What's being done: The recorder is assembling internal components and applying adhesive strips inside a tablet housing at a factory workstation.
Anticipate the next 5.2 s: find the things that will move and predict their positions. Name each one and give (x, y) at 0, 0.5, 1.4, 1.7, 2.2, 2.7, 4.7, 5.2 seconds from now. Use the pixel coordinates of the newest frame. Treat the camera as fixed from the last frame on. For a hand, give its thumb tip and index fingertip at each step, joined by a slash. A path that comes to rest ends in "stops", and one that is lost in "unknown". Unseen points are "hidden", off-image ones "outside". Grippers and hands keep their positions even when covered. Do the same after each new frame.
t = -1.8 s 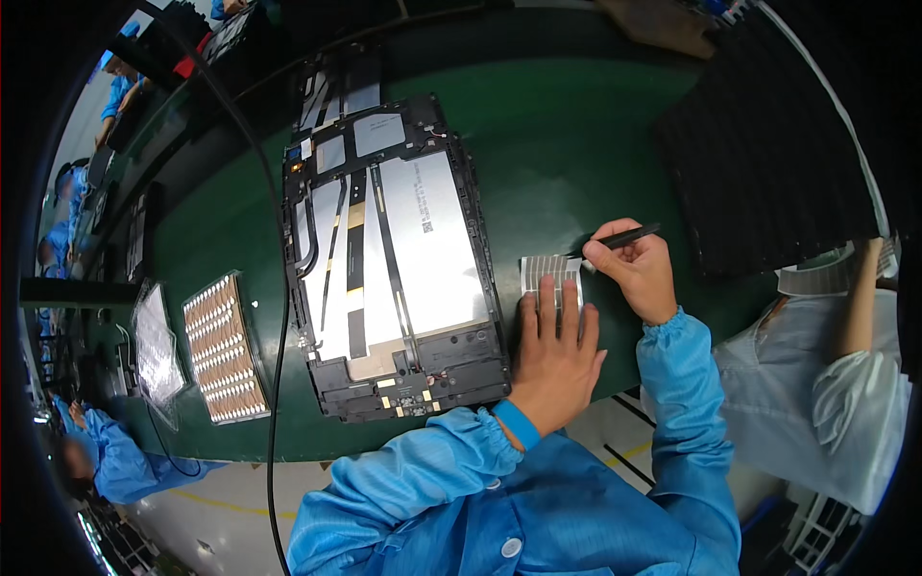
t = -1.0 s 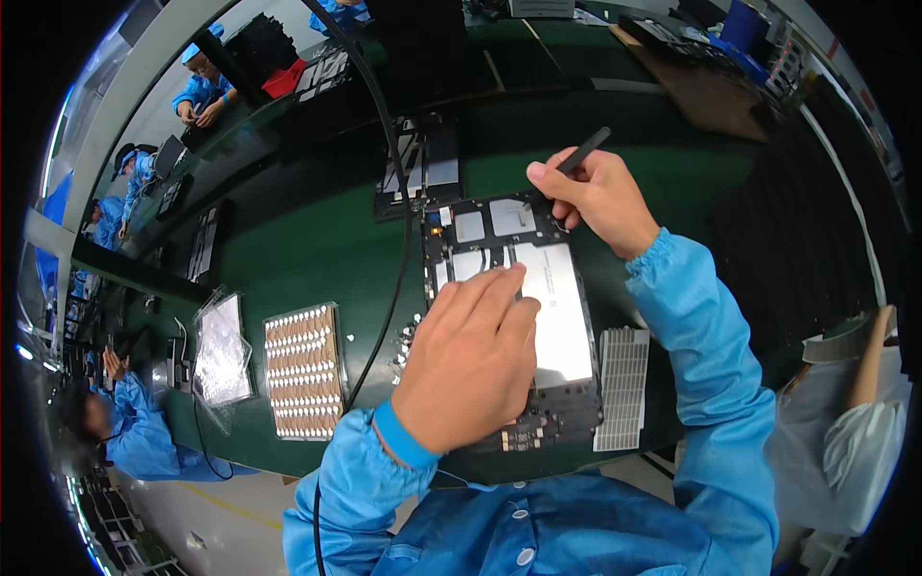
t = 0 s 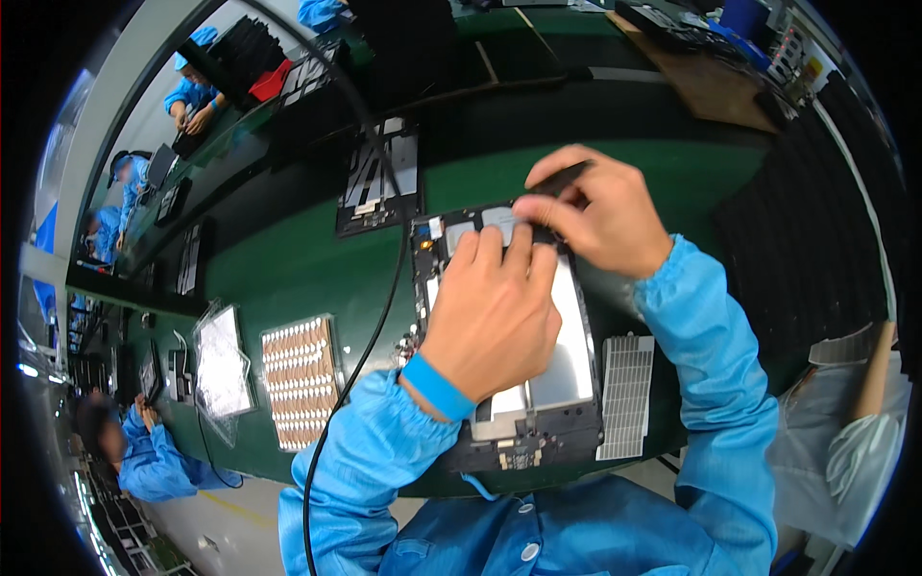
black tweezers: (556, 183) (736, 435) (488, 493) (486, 518) (513, 525) (512, 523) (564, 187) (557, 187)
small round wired component: hidden hidden (413, 431) (448, 483) (474, 498) (497, 490) (541, 229) (534, 229)
left hand: (533, 296)/(527, 262) (407, 463)/(402, 448) (417, 440)/(415, 433) (444, 487)/(458, 484) (463, 507)/(469, 499) (487, 500)/(490, 491) (525, 249)/(526, 242) (510, 227)/(508, 228)
right hand: (520, 209)/(537, 181) (727, 425)/(705, 425) (466, 478)/(466, 464) (457, 494)/(446, 483) (482, 503)/(482, 497) (503, 493)/(505, 488) (546, 235)/(561, 212) (544, 246)/(557, 207)

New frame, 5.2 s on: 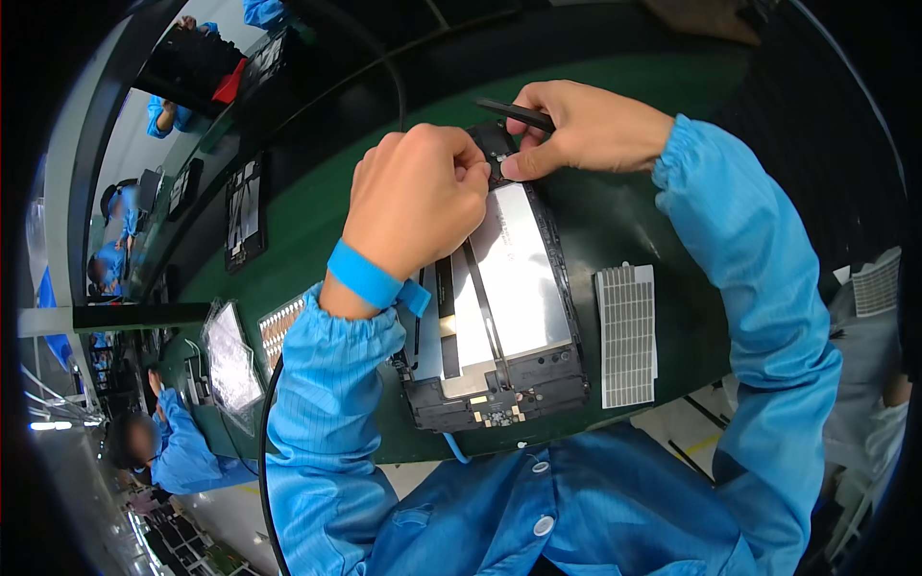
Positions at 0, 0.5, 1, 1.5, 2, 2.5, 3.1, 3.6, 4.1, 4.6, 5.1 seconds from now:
black tweezers: (517, 114) (497, 105) (615, 292) (686, 97) (611, 47) (716, 286) (678, 258) (692, 265) (476, 137) (463, 154) (462, 151)
open tablet housing: (481, 281) (481, 281) (466, 275) (543, 117) (550, 63) (462, 80) stops
left hand: (463, 167)/(465, 169) (464, 168)/(464, 168) (427, 376)/(380, 323) (483, 371)/(417, 275) (416, 401)/(411, 378) (655, 392)/(661, 353) unknown
right hand: (510, 181)/(524, 137) (511, 177)/(523, 126) (551, 287)/(568, 238) (619, 110)/(611, 87) (598, 51)/(615, 48) (718, 251)/(693, 273) (648, 267)/(657, 252) (663, 278)/(670, 265) (427, 167)/(456, 168) (424, 180)/(448, 176) (422, 178)/(446, 176)

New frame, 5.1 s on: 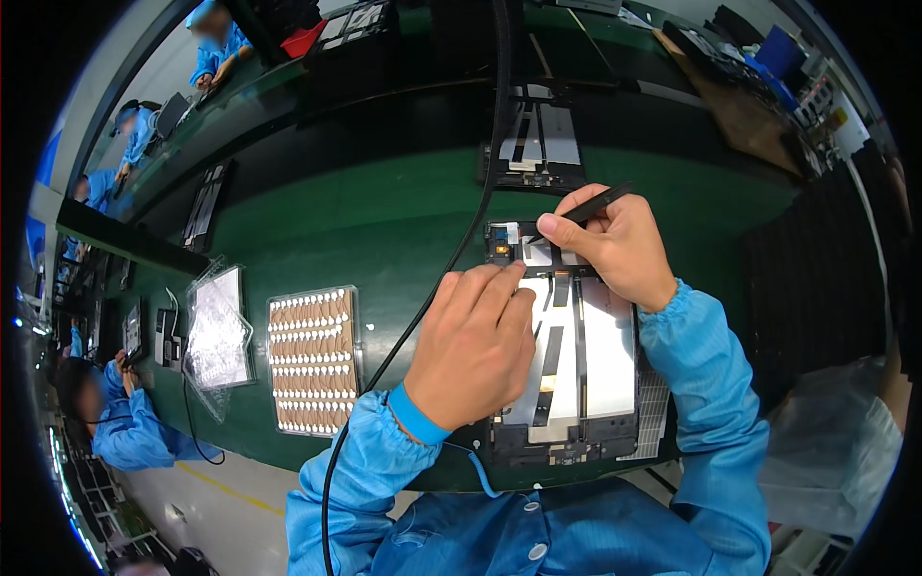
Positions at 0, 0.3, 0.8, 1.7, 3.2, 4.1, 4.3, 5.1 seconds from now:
black tweezers: (583, 212) (581, 217) (682, 189) (699, 328) (645, 207) (623, 205) (678, 169) (658, 381)
left hand: (523, 323)/(526, 294) (535, 314)/(534, 283) (552, 305)/(539, 256) (687, 429)/(673, 383) (580, 328)/(587, 298) (607, 318)/(602, 269) (613, 313)/(602, 260) (609, 499)/(618, 480)
right hand: (545, 221)/(556, 226) (542, 229)/(554, 227) (642, 204)/(650, 191) (678, 333)/(681, 322) (612, 208)/(614, 218) (604, 221)/(611, 208) (648, 179)/(644, 178) (727, 374)/(698, 381)

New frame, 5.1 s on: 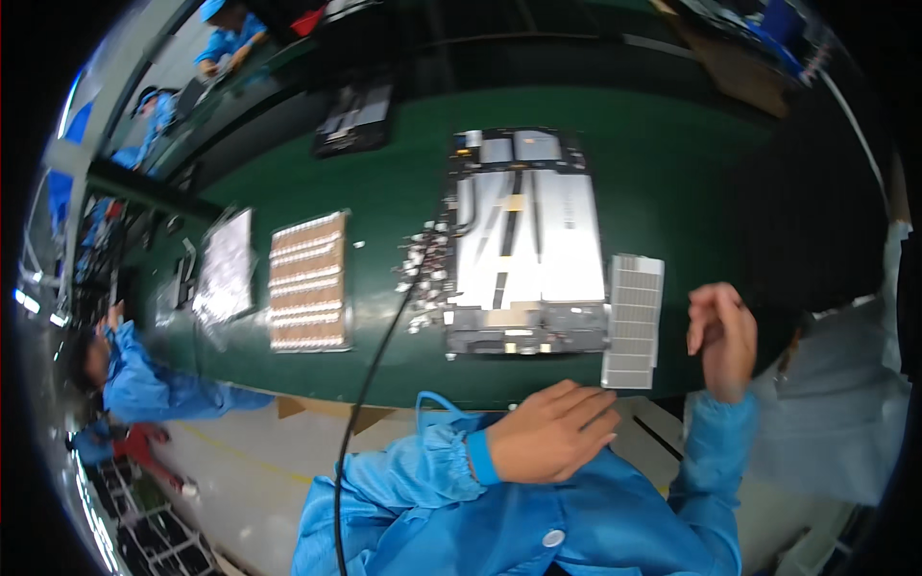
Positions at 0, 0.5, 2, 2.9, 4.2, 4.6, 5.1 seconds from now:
black tweezers: (633, 274) (601, 407) (504, 439) (534, 410) (604, 135) (593, 137) (586, 124)
small round wired component: hidden hidden (452, 406) (467, 389) (564, 157) stops
left hand: (595, 429)/(604, 406) (453, 335)/(445, 319) (450, 421)/(453, 405) (453, 407)/(457, 393) (554, 179)/(551, 175) (549, 168)/(543, 170) (541, 162)/(539, 166)
right hand: (721, 290)/(690, 300) (577, 403)/(559, 403) (458, 415)/(454, 395) (479, 398)/(490, 370) (573, 162)/(588, 153) (568, 170)/(587, 150) (574, 173)/(585, 136)

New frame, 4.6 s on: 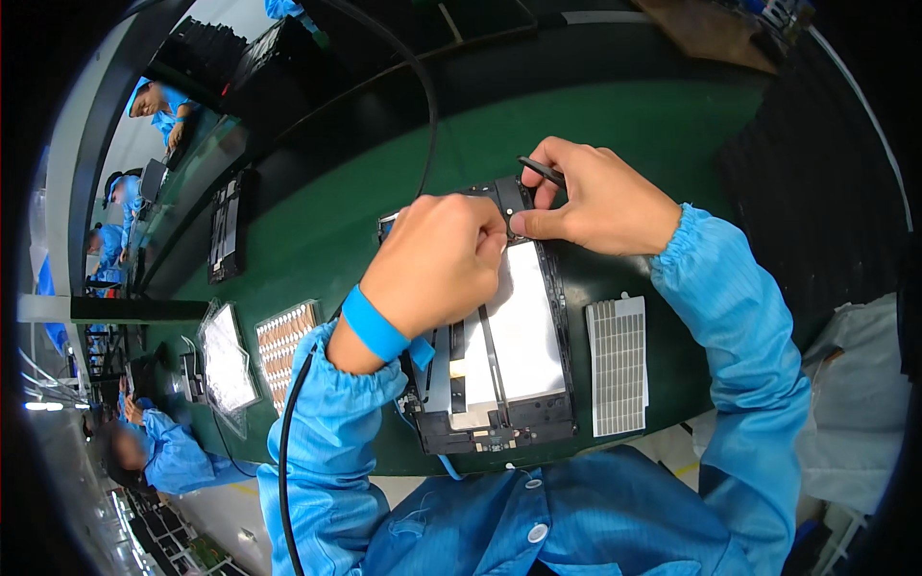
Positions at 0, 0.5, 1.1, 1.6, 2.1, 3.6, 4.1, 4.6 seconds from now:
black tweezers: (545, 173) (533, 160) (595, 356) (614, 174) (608, 71) (650, 329) (491, 168) (488, 173)
open tablet housing: (484, 320) (484, 320) (476, 322) (529, 117) (390, 162) stops
left hand: (494, 235)/(490, 235) (486, 226)/(487, 227) (464, 423)/(413, 365) (479, 441)/(451, 374) (486, 483)/(483, 461) (670, 395)/(651, 342) (487, 375)/(474, 339) (469, 297)/(454, 265)
right hand: (519, 227)/(542, 188) (526, 231)/(536, 171) (557, 355)/(574, 313) (625, 103)/(615, 104) (581, 71)/(599, 77) (654, 315)/(656, 303) (450, 192)/(470, 192) (450, 195)/(467, 191)

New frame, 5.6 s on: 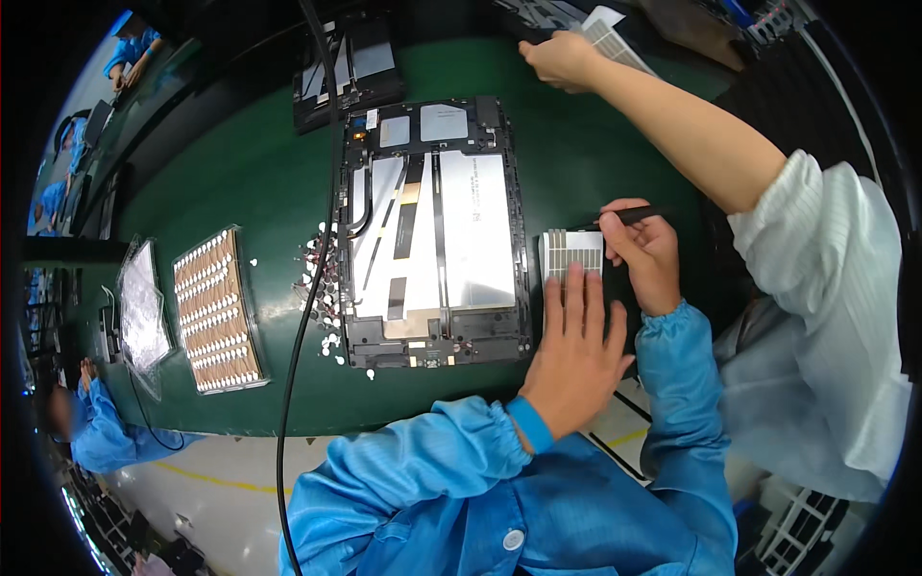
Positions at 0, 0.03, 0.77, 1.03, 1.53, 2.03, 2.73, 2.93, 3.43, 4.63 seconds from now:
black tweezers: (624, 217) (627, 217) (643, 195) (548, 72) (530, 79) (620, 31) (487, 419) (448, 418) (436, 430) (477, 428)
small round wired component: hidden hidden hidden hidden hidden hidden hidden (333, 343) (390, 429) (401, 416)
left hand: (619, 365)/(614, 316) (623, 359)/(613, 307) (629, 359)/(611, 297) (521, 312)/(520, 262) (471, 203)/(467, 165) (483, 194)/(479, 136) (335, 342)/(328, 336) (329, 353)/(326, 350) (379, 439)/(377, 427) (382, 424)/(387, 416)
right hand: (606, 215)/(605, 208) (607, 214)/(605, 208) (615, 194)/(609, 197) (503, 73)/(505, 84) (488, 82)/(494, 91) (565, 36)/(574, 27) (463, 427)/(454, 406) (423, 424)/(417, 403) (395, 430)/(392, 415) (414, 428)/(409, 391)

